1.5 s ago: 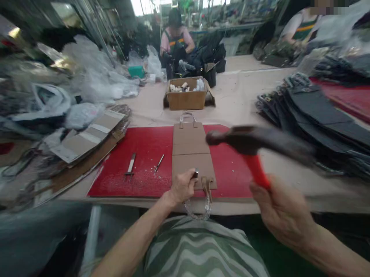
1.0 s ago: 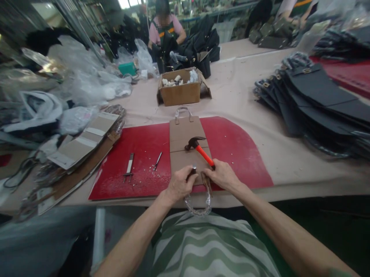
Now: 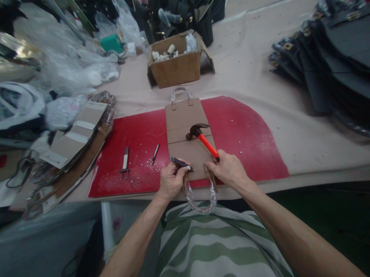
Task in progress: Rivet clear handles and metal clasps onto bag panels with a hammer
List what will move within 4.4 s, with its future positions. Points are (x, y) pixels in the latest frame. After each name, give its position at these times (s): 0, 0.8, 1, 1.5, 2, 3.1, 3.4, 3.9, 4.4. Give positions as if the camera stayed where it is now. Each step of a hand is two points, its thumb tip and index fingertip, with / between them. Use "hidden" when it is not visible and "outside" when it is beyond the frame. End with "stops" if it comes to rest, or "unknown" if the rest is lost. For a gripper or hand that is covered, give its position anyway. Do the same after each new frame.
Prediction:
claw hammer with orange handle: (206, 142) (206, 143) (206, 143) (228, 140) (272, 147) (217, 139) (212, 139) (208, 141) (206, 140)
flat dark metal punch: (181, 163) (180, 159) (182, 164) (181, 173) (181, 174) (145, 157) (124, 147) (138, 146) (138, 146)
thin round metal punch: (155, 154) (155, 154) (155, 154) (155, 154) (155, 154) (155, 154) (155, 154) (157, 148) (186, 160)
left hand: (186, 167)/(186, 163) (187, 168)/(188, 165) (189, 169)/(191, 166) (192, 168)/(194, 163) (193, 168)/(196, 164) (173, 149)/(174, 145) (142, 149)/(142, 149) (159, 149)/(157, 154) (190, 160)/(189, 159)
right hand: (210, 163)/(216, 160) (209, 164)/(216, 161) (209, 162)/(216, 161) (237, 163)/(248, 177) (259, 180)/(268, 193) unknown

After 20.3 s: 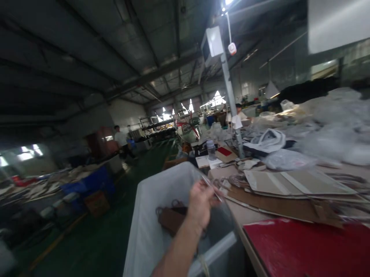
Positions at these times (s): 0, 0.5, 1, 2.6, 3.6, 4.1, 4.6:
thin round metal punch: (212, 189) (264, 263) outside hidden hidden hidden outside

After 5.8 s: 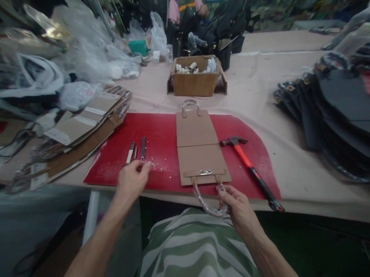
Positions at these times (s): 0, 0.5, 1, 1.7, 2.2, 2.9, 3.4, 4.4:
tan bag panel with metal clasp: (198, 145) (199, 146) (199, 140) stops
two-pronged metal punch: (130, 155) (130, 155) (130, 155) (130, 155) (130, 155) (130, 150) (130, 145) (169, 157)
left hand: (149, 163)/(146, 168) (191, 164)/(189, 165) (192, 158)/(188, 165) (191, 158)/(184, 168) (177, 151)/(177, 163) unknown
right hand: (219, 190)/(219, 192) (234, 186)/(216, 190) (212, 179)/(202, 176) (195, 180)/(193, 184) (191, 176)/(191, 186) stops

